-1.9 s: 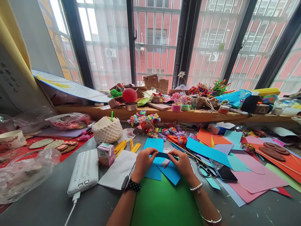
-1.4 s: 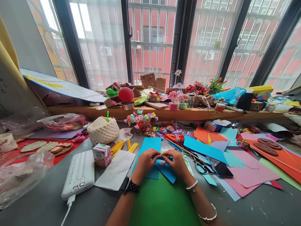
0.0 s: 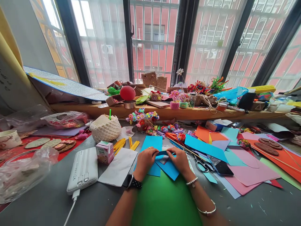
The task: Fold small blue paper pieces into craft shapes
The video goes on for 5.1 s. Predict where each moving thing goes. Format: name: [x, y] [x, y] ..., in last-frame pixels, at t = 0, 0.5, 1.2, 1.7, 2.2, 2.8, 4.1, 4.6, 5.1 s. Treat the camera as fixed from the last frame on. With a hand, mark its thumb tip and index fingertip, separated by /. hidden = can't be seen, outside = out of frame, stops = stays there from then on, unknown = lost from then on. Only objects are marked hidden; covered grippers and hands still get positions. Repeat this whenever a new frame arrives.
small blue paper piece: [162, 153] [163, 152] [163, 148] [163, 153] [165, 151] [166, 156] [160, 159] [162, 162] [164, 165]
left hand: [158, 152]/[159, 153] [157, 151]/[159, 151] [151, 146]/[154, 145] [161, 157]/[164, 149] [167, 158]/[165, 152] [166, 154]/[165, 155] [163, 149]/[162, 151] [164, 152]/[164, 152] [166, 156]/[167, 155]
right hand: [168, 152]/[165, 152] [171, 149]/[168, 148] [171, 148]/[169, 149] [167, 150]/[166, 152] [167, 150]/[167, 150] [170, 148]/[168, 147] [168, 154]/[160, 145] [169, 151]/[163, 147] [167, 151]/[165, 153]

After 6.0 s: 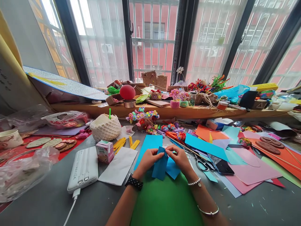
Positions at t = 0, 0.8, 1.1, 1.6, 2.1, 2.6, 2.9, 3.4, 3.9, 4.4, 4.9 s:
small blue paper piece: [160, 164] [160, 163] [161, 168] [159, 165] [157, 163] [160, 154] [162, 142] [164, 143] stops
left hand: [165, 154]/[164, 157] [166, 153]/[163, 158] [165, 152]/[164, 154] [162, 149]/[160, 152] [163, 150]/[159, 149] [162, 150]/[153, 140] [164, 149]/[160, 149] [163, 150]/[162, 154] stops
right hand: [167, 151]/[166, 153] [167, 151]/[168, 155] [165, 155]/[166, 158] [164, 154]/[165, 157] [169, 152]/[168, 154] [170, 148]/[171, 152] [171, 146]/[172, 150] [164, 152]/[165, 157] stops

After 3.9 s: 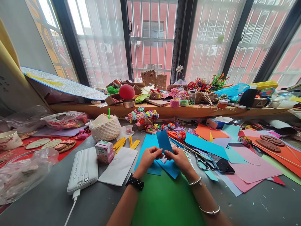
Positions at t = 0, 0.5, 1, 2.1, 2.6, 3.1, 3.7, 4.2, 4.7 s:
right hand: [165, 151]/[166, 157] [163, 152]/[164, 156] [164, 152]/[164, 157] [167, 152]/[165, 152] [167, 150]/[166, 151] [167, 149]/[170, 142] [167, 150]/[170, 154] [167, 149]/[168, 156] [163, 154]/[167, 159]

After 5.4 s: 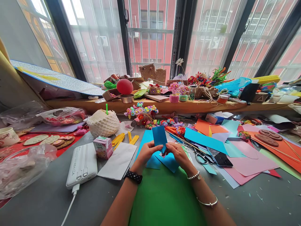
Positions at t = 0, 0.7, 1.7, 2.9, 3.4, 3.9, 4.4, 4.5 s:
small blue paper piece: [160, 138] [158, 138] [163, 150] [160, 152] [163, 154] [163, 156] [163, 159] [161, 159]
left hand: [164, 146]/[163, 147] [162, 144]/[161, 147] [164, 145]/[163, 147] [162, 143]/[155, 149] [166, 148]/[166, 149] [167, 149]/[166, 150] [167, 151]/[161, 155] [167, 151]/[162, 154]
right hand: [166, 144]/[164, 153] [162, 153]/[164, 154] [166, 144]/[166, 140] [168, 147]/[160, 140] [167, 144]/[165, 147] [166, 145]/[165, 148] [166, 145]/[168, 150] [166, 145]/[167, 151]

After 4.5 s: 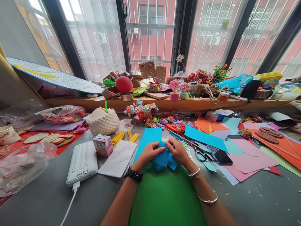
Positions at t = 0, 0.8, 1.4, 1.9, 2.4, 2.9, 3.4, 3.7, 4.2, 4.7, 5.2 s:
small blue paper piece: [161, 156] [159, 152] [160, 154] [159, 137] [162, 134] [162, 136] [163, 136] [163, 136] [162, 137] [160, 137] [159, 138]
left hand: [167, 148]/[162, 152] [163, 145]/[157, 149] [165, 147]/[162, 149] [165, 144]/[164, 147] [159, 139]/[158, 141] [160, 141]/[157, 139] [163, 143]/[157, 137] [164, 146]/[158, 138] stops
right hand: [165, 143]/[167, 148] [165, 143]/[166, 150] [167, 143]/[170, 147] [169, 140]/[171, 143] [163, 149]/[162, 147] [166, 148]/[162, 145] [166, 146]/[165, 147] [165, 144]/[165, 145] [165, 144]/[165, 146] [164, 144]/[165, 143] [163, 145]/[167, 150]

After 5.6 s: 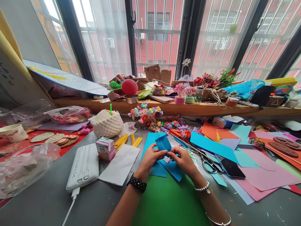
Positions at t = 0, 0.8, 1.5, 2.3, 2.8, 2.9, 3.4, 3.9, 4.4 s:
small blue paper piece: [163, 143] [160, 142] [164, 149] [166, 151] stops
left hand: [167, 150]/[158, 143] [165, 148]/[157, 144] [159, 143]/[156, 139] [162, 150]/[161, 148] [161, 151]/[161, 148] [163, 151]/[162, 149] stops
right hand: [168, 153]/[170, 158] [167, 150]/[167, 154] [173, 150]/[175, 153] [172, 150]/[170, 147] [174, 151]/[169, 147] [174, 151]/[169, 148] [174, 152]/[168, 149] [170, 152]/[167, 148] [169, 150]/[169, 150]

